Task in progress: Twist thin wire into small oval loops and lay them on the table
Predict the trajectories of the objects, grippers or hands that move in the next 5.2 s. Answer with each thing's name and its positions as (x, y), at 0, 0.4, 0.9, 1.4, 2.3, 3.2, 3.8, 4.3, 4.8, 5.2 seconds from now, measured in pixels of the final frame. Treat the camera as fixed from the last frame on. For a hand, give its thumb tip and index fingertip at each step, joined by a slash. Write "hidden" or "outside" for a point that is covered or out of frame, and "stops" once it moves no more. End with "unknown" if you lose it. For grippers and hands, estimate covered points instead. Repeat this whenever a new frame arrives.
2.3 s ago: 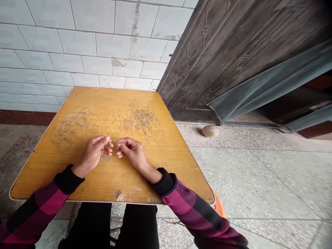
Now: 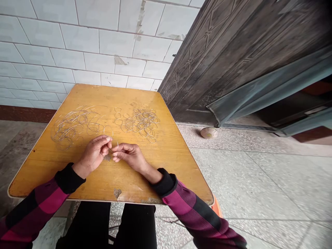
left hand: (111, 139)/(109, 143) (111, 140)/(110, 144) (112, 139)/(110, 144) (111, 138)/(111, 140) (116, 141)/(115, 144) (115, 141)/(115, 144) (113, 139)/(112, 142) (112, 139)/(112, 141) (116, 142)/(115, 146) (116, 143)/(115, 146)
right hand: (114, 155)/(111, 151) (113, 155)/(111, 153) (114, 154)/(113, 152) (117, 146)/(116, 149) (120, 143)/(115, 149) (120, 143)/(116, 149) (120, 144)/(118, 145) (120, 144)/(119, 146) stops

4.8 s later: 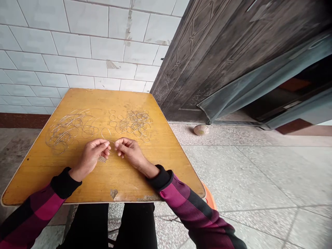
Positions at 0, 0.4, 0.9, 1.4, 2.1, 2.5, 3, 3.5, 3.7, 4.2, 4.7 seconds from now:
thin wire loop: (109, 140) (109, 139) (109, 142) (112, 140) (161, 141) (162, 142) (158, 141) stops
thin wire loop: hidden hidden hidden hidden hidden hidden hidden (95, 122) (90, 123) (117, 140) (117, 140)
left hand: (110, 143)/(110, 147) (110, 144)/(110, 147) (110, 144)/(109, 146) (108, 140)/(106, 140) (107, 142)/(106, 142) (108, 143)/(107, 143) (92, 138)/(97, 138) (91, 128)/(93, 132) (92, 126)/(95, 128) (112, 144)/(115, 142) (113, 140)/(112, 142)
right hand: (114, 144)/(116, 147) (114, 144)/(116, 148) (113, 144)/(114, 147) (116, 141)/(117, 144) (161, 141)/(165, 142) (162, 141)/(164, 143) (137, 145)/(136, 145) (122, 140)/(121, 140) (118, 140)/(119, 143) (123, 134)/(121, 135) (122, 136)/(119, 139)

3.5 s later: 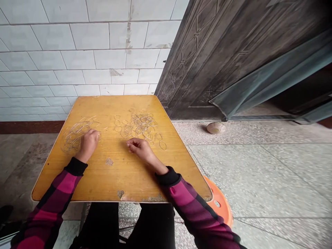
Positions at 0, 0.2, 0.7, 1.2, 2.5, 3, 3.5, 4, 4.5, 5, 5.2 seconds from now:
thin wire loop: (102, 129) (97, 132) (121, 146) (121, 146) (120, 146) (118, 149) (120, 161) (122, 166) (121, 164) (115, 153) (118, 152)
left hand: (99, 135)/(101, 138) (99, 134)/(102, 135) (117, 150)/(120, 148) (118, 146)/(117, 148) (116, 145)/(115, 148) (117, 146)/(118, 148) (113, 145)/(117, 145) (113, 149)/(114, 149) (112, 146)/(110, 148) (114, 146)/(113, 148) (117, 148)/(116, 151)
right hand: (126, 145)/(126, 145) (122, 146)/(124, 148) (127, 141)/(125, 141) (126, 143)/(124, 145) (127, 146)/(124, 143) (123, 156)/(117, 150) (119, 162)/(114, 155) (117, 164)/(114, 157) (119, 164)/(113, 158) (120, 160)/(117, 157) (125, 152)/(121, 150)

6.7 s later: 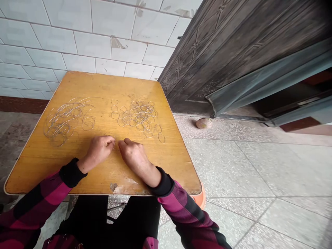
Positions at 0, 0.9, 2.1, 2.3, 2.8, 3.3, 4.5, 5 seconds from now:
thin wire loop: (117, 143) (116, 143) (122, 140) (122, 140) (117, 146) (115, 136) (119, 144) (118, 143)
left hand: (112, 142)/(114, 147) (113, 145)/(113, 149) (116, 141)/(117, 142) (116, 142)/(115, 147) (118, 144)/(114, 150) (114, 136)/(113, 139) (117, 142)/(114, 147) (117, 142)/(114, 148)
right hand: (123, 146)/(120, 146) (119, 141)/(118, 144) (124, 134)/(124, 139) (123, 135)/(124, 140) (120, 138)/(121, 144) (121, 138)/(119, 137) (119, 136)/(119, 140) (117, 138)/(118, 140)

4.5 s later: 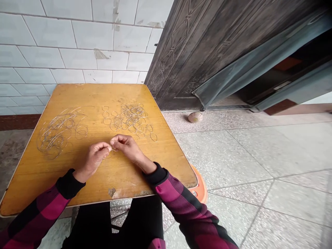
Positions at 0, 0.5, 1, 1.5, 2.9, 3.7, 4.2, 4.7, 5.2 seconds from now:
thin wire loop: (113, 149) (111, 148) (111, 147) (112, 143) (103, 145) (109, 142) stops
left hand: (110, 147)/(108, 153) (110, 148)/(109, 153) (110, 148)/(108, 153) (111, 147)/(110, 152) (103, 138)/(100, 144) (106, 140)/(106, 141) stops
right hand: (111, 141)/(112, 145) (109, 143)/(111, 145) (109, 144)/(111, 143) (115, 139)/(115, 143) (104, 147)/(105, 147) (111, 142)/(110, 142) stops

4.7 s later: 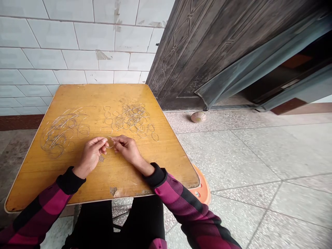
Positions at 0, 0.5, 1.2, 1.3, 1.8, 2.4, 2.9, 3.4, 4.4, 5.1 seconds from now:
thin wire loop: (110, 142) (109, 143) (109, 140) (109, 139) (109, 140) (109, 140) (109, 140) (109, 140) (108, 138) (145, 147)
right hand: (113, 142)/(109, 141) (113, 143)/(108, 142) (110, 149)/(108, 136) (110, 149)/(108, 136) (110, 148)/(108, 136) (111, 148)/(108, 137) (110, 148)/(107, 136) (110, 150)/(106, 139) (113, 142)/(109, 140) (147, 146)/(144, 146)

